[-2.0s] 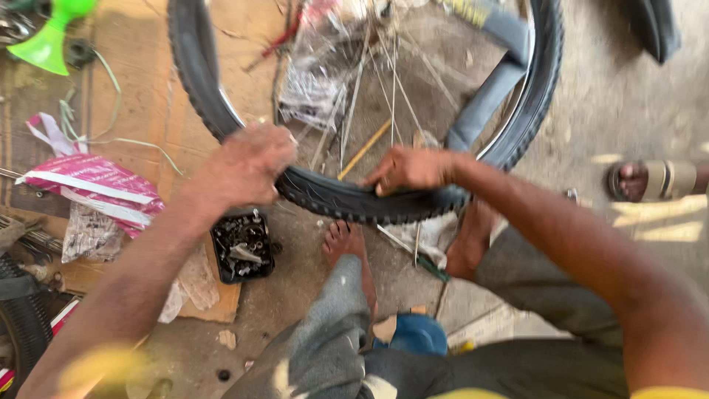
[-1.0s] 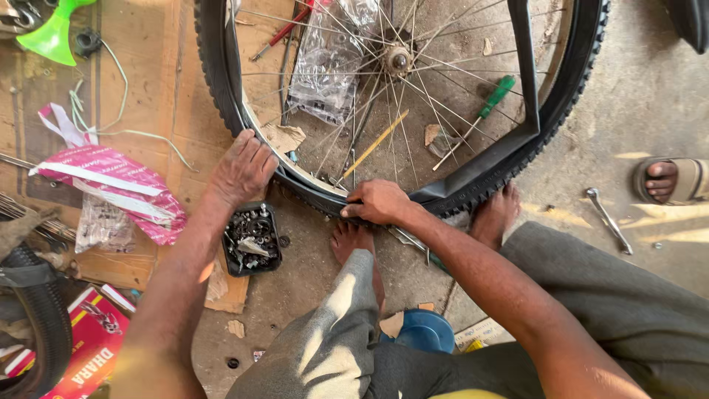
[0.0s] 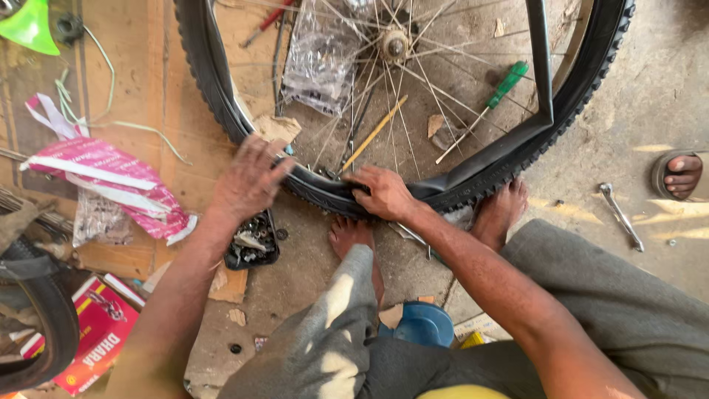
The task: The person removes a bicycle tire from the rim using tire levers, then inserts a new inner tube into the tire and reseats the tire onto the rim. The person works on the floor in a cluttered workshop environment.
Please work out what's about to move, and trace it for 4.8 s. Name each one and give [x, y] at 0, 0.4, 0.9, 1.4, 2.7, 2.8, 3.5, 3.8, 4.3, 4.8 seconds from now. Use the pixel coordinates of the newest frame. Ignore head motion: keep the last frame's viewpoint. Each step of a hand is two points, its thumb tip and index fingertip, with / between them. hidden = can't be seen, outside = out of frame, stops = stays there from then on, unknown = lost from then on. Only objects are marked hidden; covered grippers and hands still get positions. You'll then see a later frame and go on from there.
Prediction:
spoked bicycle wheel with black tire: [394, 45] [392, 35] [400, 34] [396, 39] [412, 36] [411, 40] [398, 10] [390, 13] [399, 24] [417, 13]
black rubber inner tube: [525, 131] [529, 121] [528, 121] [528, 122] [517, 89] [516, 91] [499, 81] [500, 81] [501, 102] [522, 90]
left hand: [269, 177]/[291, 157] [285, 182]/[297, 158] [288, 176]/[292, 170] [335, 205]/[331, 196] [327, 221]/[325, 186] [323, 220]/[334, 185] [294, 167]/[304, 159] [303, 174]/[312, 161] [290, 172]/[307, 159] [316, 180]/[333, 157]
right hand: [354, 192]/[344, 172] [351, 185]/[342, 178] [355, 198]/[341, 188] [348, 204]/[342, 187] [396, 225]/[375, 198] [396, 235]/[385, 193] [349, 198]/[343, 172] [336, 196]/[331, 167] [344, 194]/[336, 171] [410, 198]/[383, 172]

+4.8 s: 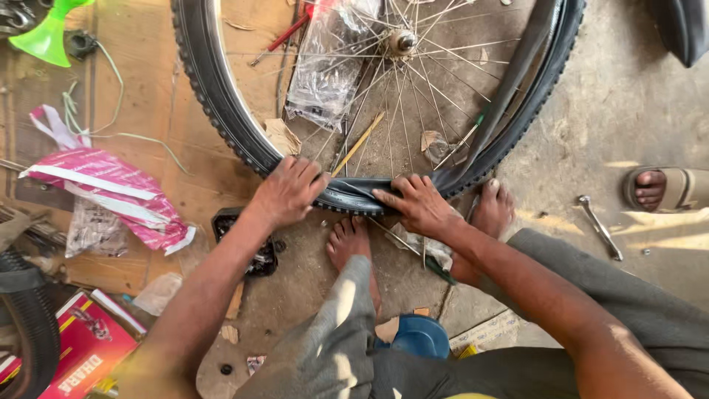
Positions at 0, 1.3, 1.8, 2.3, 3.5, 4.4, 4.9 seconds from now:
spoked bicycle wheel with black tire: [400, 43] [379, 51] [383, 31] [393, 22] [411, 18] stops
black rubber inner tube: [495, 111] [503, 102] [521, 104] [521, 103] [504, 171] [504, 165] [506, 149]
left hand: [306, 195]/[323, 172] [330, 209]/[337, 200] [317, 212]/[340, 174] [299, 196]/[321, 156] [318, 194]/[347, 161] [312, 192]/[333, 158] [316, 188]/[334, 167]
right hand: [397, 212]/[371, 187] [371, 225]/[363, 212] [381, 191]/[364, 177] [372, 175]/[359, 175] [395, 168]/[380, 166] [367, 210]/[353, 167] [362, 207]/[353, 176]

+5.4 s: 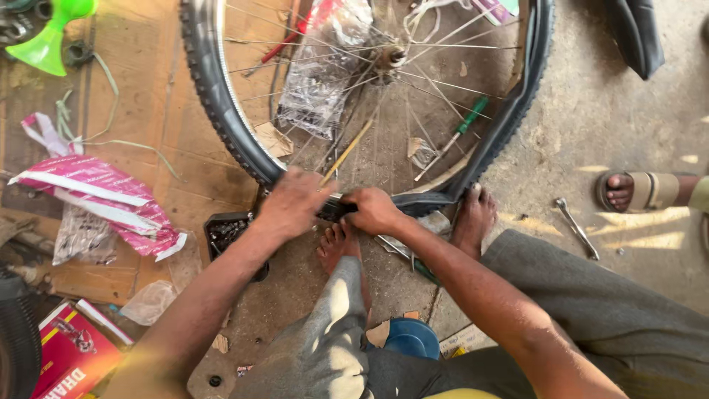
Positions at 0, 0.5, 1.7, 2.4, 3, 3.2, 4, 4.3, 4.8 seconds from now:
spoked bicycle wheel with black tire: [388, 60] [379, 48] [372, 42] [374, 54] stops
black rubber inner tube: [482, 155] [483, 129] [501, 118] [453, 164] [439, 176] [358, 193] hidden hidden hidden
left hand: [306, 204]/[334, 183] [310, 233]/[331, 189] [303, 207]/[322, 197] [268, 202]/[280, 178] [330, 204]/[350, 185] [332, 205]/[341, 193] [340, 207]/[338, 200] [341, 209]/[346, 198] [358, 211]/[364, 196]
right hand: [347, 224]/[341, 205] [380, 202]/[364, 191] [386, 202]/[371, 207] [360, 205]/[347, 191] [373, 193]/[358, 186] [380, 226]/[366, 200] [359, 213]/[359, 201] [360, 212]/[360, 203] [394, 196]/[387, 191]

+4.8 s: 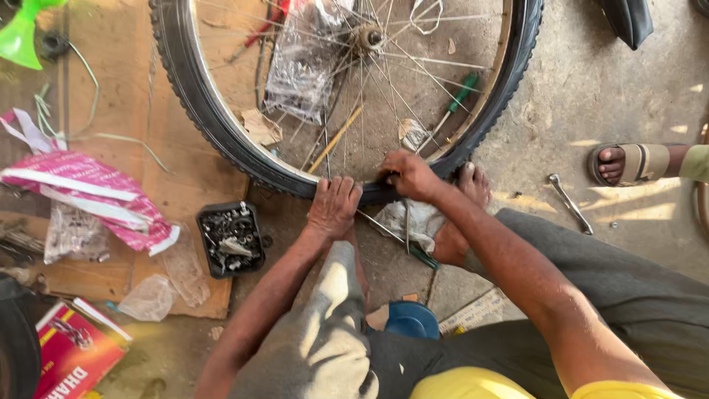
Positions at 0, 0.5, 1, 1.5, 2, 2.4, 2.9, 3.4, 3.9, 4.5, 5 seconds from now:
spoked bicycle wheel with black tire: [367, 39] [374, 45] [368, 47] [362, 44] [366, 39] [369, 28] [378, 27] [372, 34] [367, 31] [381, 40] [385, 43]
left hand: [351, 199]/[357, 183] [351, 196]/[358, 187] [284, 186]/[302, 168] [342, 190]/[329, 167] [298, 166]/[281, 167] [274, 141]/[249, 145] [257, 128]/[250, 122] [266, 140]/[220, 135] [281, 152]/[260, 146] [248, 133]/[251, 123] [250, 102]/[231, 87]
right hand: [387, 183]/[379, 178] [402, 195]/[382, 188] [399, 190]/[389, 189] [345, 155]/[343, 148] [324, 196]/[311, 176] [326, 183]/[322, 173] [343, 197]/[347, 178] [296, 177]/[292, 158] [377, 194]/[363, 181] [329, 198]/[323, 177] [300, 190]/[311, 174]

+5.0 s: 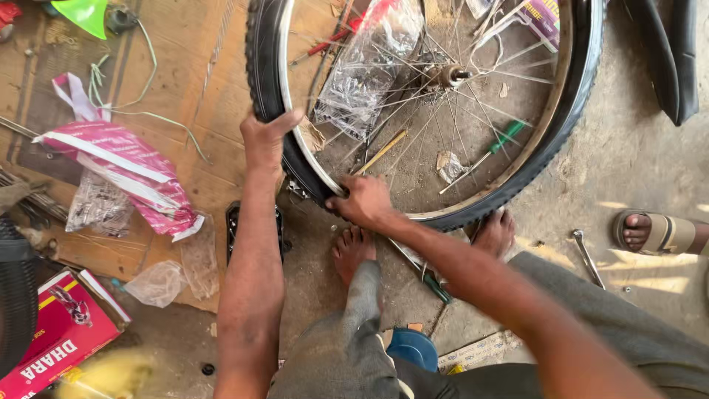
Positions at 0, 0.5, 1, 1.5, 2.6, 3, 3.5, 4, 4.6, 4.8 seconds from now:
spoked bicycle wheel with black tire: [439, 79] [429, 76] [427, 80] [432, 81] [452, 93] [449, 82] [469, 60] [483, 76] [476, 90] [466, 86]
left hand: [299, 112]/[278, 92] [323, 164]/[308, 165] [312, 150]/[292, 144] [307, 155]/[300, 135] outside [299, 150]/[296, 148] [321, 82]/[298, 79] [353, 132]/[341, 116] [335, 110]/[323, 96] [323, 98]/[305, 93]
right hand: [326, 204]/[337, 190] [371, 219]/[366, 207] [359, 214]/[358, 202] [352, 218]/[344, 192] [350, 223]/[353, 205] [313, 177]/[321, 147] [362, 180]/[359, 165] [353, 177]/[352, 165] [328, 152]/[336, 138] [342, 178]/[344, 160]

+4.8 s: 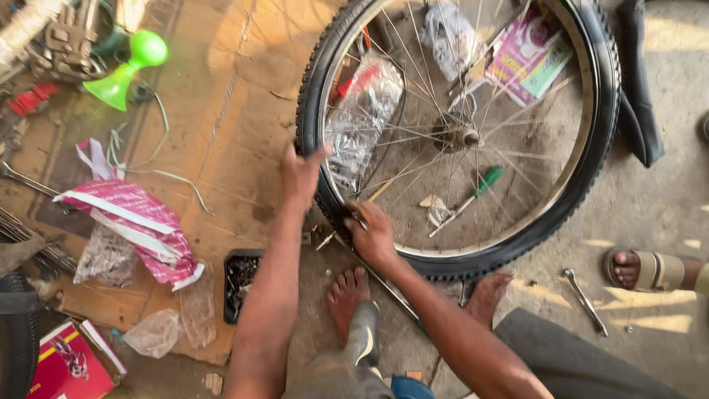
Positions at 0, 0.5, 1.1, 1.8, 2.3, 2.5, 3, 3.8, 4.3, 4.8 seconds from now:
spoked bicycle wheel with black tire: [458, 134] [461, 135] [454, 130] [462, 132] [460, 139] [457, 134] [445, 140] [628, 341] stops
clear plastic bag of small parts: [361, 122] [361, 122] [361, 122] [361, 122] [361, 122] [361, 122] [356, 151] outside outside outside
left hand: [329, 149]/[313, 144] [330, 173]/[315, 169] [334, 149]/[312, 143] [341, 180]/[341, 157] [288, 155]/[304, 148] [302, 157]/[311, 151] [315, 166]/[310, 158] outside outside [323, 278]/[298, 274]
right hand: [348, 219]/[349, 202] [369, 222]/[362, 204] [357, 209]/[357, 193] [336, 203]/[337, 204] [331, 208]/[340, 193] [350, 228]/[352, 210] [421, 269]/[420, 256] [651, 381]/[578, 320] [578, 341]/[523, 341] [534, 280]/[532, 278]

